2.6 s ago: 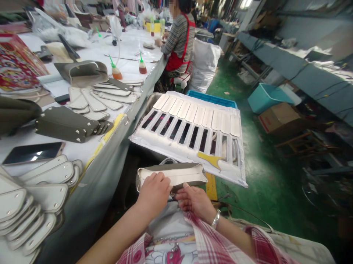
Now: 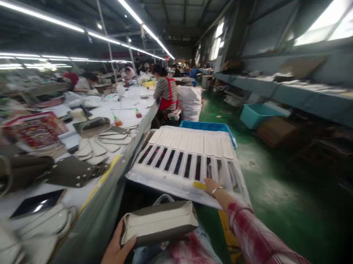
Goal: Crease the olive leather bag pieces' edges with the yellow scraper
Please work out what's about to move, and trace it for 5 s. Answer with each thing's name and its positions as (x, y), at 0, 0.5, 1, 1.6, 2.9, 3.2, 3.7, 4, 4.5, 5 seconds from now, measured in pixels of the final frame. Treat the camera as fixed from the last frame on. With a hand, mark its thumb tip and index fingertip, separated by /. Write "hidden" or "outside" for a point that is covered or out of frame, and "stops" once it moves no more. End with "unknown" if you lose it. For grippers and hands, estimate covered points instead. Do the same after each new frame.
olive leather bag with white lining: (160, 222) (161, 220) (164, 220) (169, 221) (161, 216) (162, 213) (163, 215) (162, 219) (160, 225) (160, 224)
yellow scraper: hidden (201, 185) (197, 191) (187, 206) (198, 211) (197, 209) (197, 211) (198, 210) (199, 216) (199, 218)

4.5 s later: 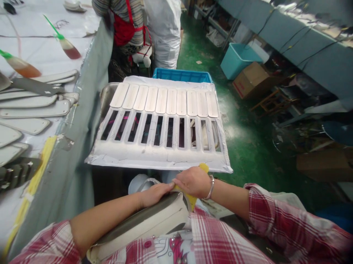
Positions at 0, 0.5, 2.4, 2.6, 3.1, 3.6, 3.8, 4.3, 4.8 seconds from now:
olive leather bag with white lining: (146, 225) (146, 226) (140, 237) (140, 235) (138, 230) (136, 227) (136, 227) (133, 226) (134, 233)
yellow scraper: (191, 197) (191, 200) hidden (203, 219) (196, 211) (192, 204) (192, 204) (189, 202) (214, 230)
left hand: (172, 184)/(171, 197) (172, 188)/(176, 198) (185, 225)/(176, 191) (182, 221)/(176, 191) (175, 214)/(180, 188) (180, 213)/(179, 188) (179, 212)/(178, 187) (173, 207)/(178, 186) (173, 217)/(172, 191)

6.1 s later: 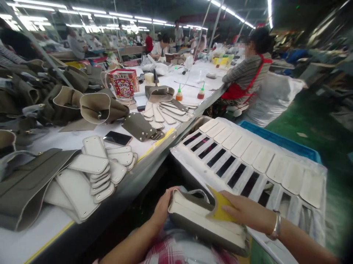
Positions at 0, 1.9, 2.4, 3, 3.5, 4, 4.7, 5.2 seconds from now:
olive leather bag with white lining: (205, 221) hidden hidden (197, 199) (197, 211) (192, 220) (203, 227) (214, 209)
yellow scraper: (222, 207) (179, 166) (185, 168) (196, 175) (214, 210) (205, 252) (161, 229) (172, 219)
right hand: (221, 204)/(216, 198) (160, 185)/(169, 186) (164, 184)/(172, 187) (176, 187)/(178, 189) (197, 184)/(202, 194) (200, 228)/(202, 236) (165, 220)/(163, 224) (177, 211)/(172, 220)

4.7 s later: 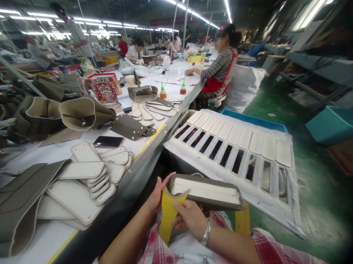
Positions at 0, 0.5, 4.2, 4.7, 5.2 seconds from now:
olive leather bag with white lining: (205, 193) (209, 191) (196, 179) stops
yellow scraper: (169, 209) (171, 215) hidden (242, 186) (242, 186)
olive studded base panel with white back: (81, 170) (81, 170) (64, 149) (193, 191) (195, 198)
left hand: (160, 175)/(175, 173) (172, 165)/(181, 167) (21, 147)/(42, 149) (164, 183)/(165, 169) (177, 180)/(175, 186)
right hand: (172, 200)/(170, 206) (181, 189)/(178, 200) unknown

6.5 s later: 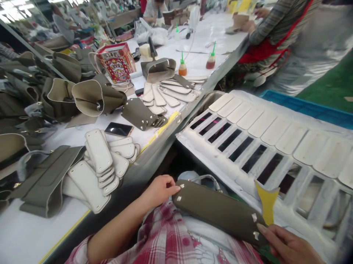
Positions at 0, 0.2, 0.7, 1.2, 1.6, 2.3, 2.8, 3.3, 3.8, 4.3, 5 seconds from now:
olive studded base panel with white back: (218, 211) (219, 212) (217, 210) (219, 212) (222, 212) (219, 207) (218, 208) (214, 205) (212, 204) (213, 204) (214, 210)
left hand: (179, 188)/(174, 192) (179, 188)/(175, 192) (186, 191)/(185, 183) (261, 251)/(268, 218) (265, 248)/(270, 220) (261, 251)/(268, 229) (177, 189)/(172, 193) (176, 189)/(172, 194) (176, 190)/(171, 193) (176, 191)/(177, 183) (178, 193)/(182, 181)
right hand: (258, 227)/(269, 245) (259, 227)/(270, 248) (266, 228)/(276, 247) (273, 234)/(281, 252) (274, 237)/(282, 253) (269, 230)/(285, 245) (219, 219)/(224, 192) (188, 210)/(188, 184) (188, 208)/(188, 183) (185, 193)/(187, 181) (178, 210)/(183, 180)

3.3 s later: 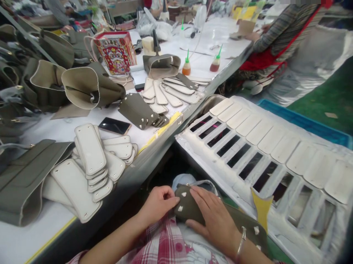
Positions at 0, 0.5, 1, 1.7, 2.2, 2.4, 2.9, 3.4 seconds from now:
olive studded base panel with white back: (220, 218) (218, 217) (219, 217) (220, 224) (215, 221) (214, 218) (221, 225) (223, 232)
left hand: (179, 198)/(173, 203) (178, 199)/(172, 202) (178, 200)/(179, 191) (180, 202)/(185, 189) (193, 235)/(208, 200) (194, 226)/(207, 198) (214, 235)/(221, 205) (218, 254)/(229, 213)
right hand: (190, 221)/(191, 192) (190, 220)/(190, 192) (188, 202)/(190, 189) (179, 221)/(186, 188) (225, 248)/(228, 208) (226, 245)/(227, 208) (222, 245)/(226, 205) (221, 251)/(226, 207)

